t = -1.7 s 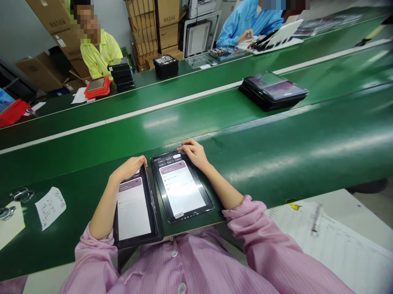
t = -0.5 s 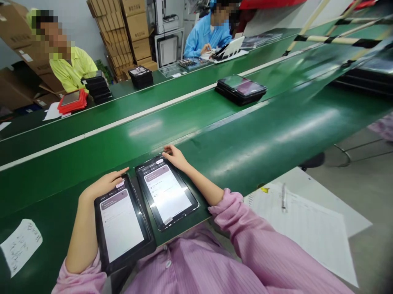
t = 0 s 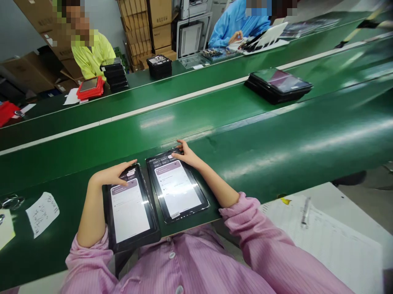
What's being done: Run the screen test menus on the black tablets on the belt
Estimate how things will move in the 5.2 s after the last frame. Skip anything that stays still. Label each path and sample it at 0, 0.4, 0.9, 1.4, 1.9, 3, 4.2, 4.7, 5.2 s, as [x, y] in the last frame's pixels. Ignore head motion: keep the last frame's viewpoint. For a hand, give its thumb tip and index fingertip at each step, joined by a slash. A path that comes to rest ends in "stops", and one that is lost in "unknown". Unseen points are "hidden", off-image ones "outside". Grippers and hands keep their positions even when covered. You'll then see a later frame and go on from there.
left hand: [131, 183]/[136, 160] [127, 163]/[134, 156] [134, 196]/[142, 161] [135, 195]/[142, 162] [132, 192]/[143, 176] [134, 188]/[141, 169] [109, 186]/[116, 173] [110, 191]/[120, 168] [108, 193]/[117, 172]
right hand: [171, 156]/[175, 140] [174, 157]/[175, 140] [181, 180]/[172, 144] [179, 170]/[174, 142] [181, 163]/[186, 161] [183, 161]/[184, 158] [183, 154]/[179, 150] [183, 155]/[179, 153] [186, 156]/[176, 155]

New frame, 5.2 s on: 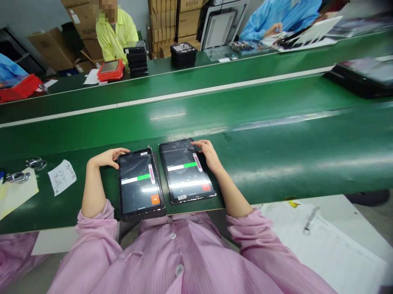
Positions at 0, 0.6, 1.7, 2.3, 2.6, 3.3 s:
left hand: [121, 169]/[130, 152] [126, 179]/[123, 150] [127, 182]/[119, 155] [132, 190]/[126, 166] [155, 163]/[154, 152] [159, 161]/[156, 153]
right hand: [202, 145]/[190, 145] [207, 149]/[194, 152] [197, 159]/[188, 166] [195, 169]/[187, 160] [194, 143]/[191, 139] [195, 145]/[195, 144]

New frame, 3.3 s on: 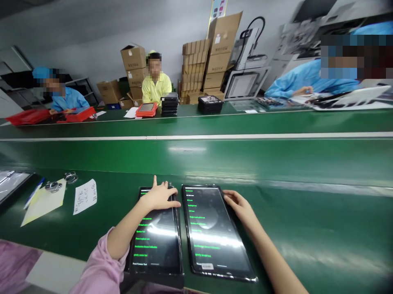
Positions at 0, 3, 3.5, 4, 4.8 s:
black tablet on a black tray: [156, 233] [156, 202] [164, 225] [174, 221] hidden
black tablet with white sticker: [215, 231] hidden hidden [189, 222] [186, 215]
left hand: [181, 206]/[178, 194] [138, 219]/[143, 224] [140, 221]/[148, 216] [158, 207]/[166, 203] [158, 177]/[165, 171]

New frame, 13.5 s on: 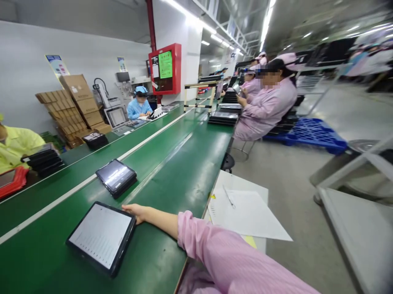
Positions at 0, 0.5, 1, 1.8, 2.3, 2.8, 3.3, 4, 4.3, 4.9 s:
black tablet with white sticker: [102, 236] [116, 253] [147, 246] [144, 251] stops
right hand: [120, 207]/[120, 221] [131, 229]/[135, 231] [162, 234]/[159, 234] [161, 257]/[151, 256] [153, 271]/[142, 266] [155, 260]/[146, 251] [146, 267]/[138, 254] [148, 233]/[142, 224] [123, 217]/[120, 215] [127, 221]/[128, 224]

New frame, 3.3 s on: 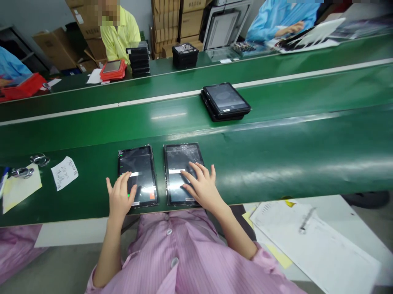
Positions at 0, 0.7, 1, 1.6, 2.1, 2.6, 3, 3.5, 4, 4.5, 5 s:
left hand: [135, 184]/[132, 173] [136, 167]/[138, 156] [150, 154]/[153, 140] [152, 173]/[157, 152] [140, 168]/[141, 153] [150, 135]/[153, 147] [151, 136]/[149, 147] [155, 144]/[157, 145] [161, 155]/[163, 147] [146, 150]/[152, 137] [141, 161]/[148, 138]
right hand: [184, 183]/[181, 172] [197, 168]/[194, 159] [182, 142]/[179, 139] [184, 148]/[182, 150] [192, 141]/[187, 149] [198, 139]/[190, 144] [197, 138]/[190, 142] [197, 137]/[198, 147] [205, 127]/[193, 137] [185, 147]/[190, 135] [189, 166]/[184, 139]

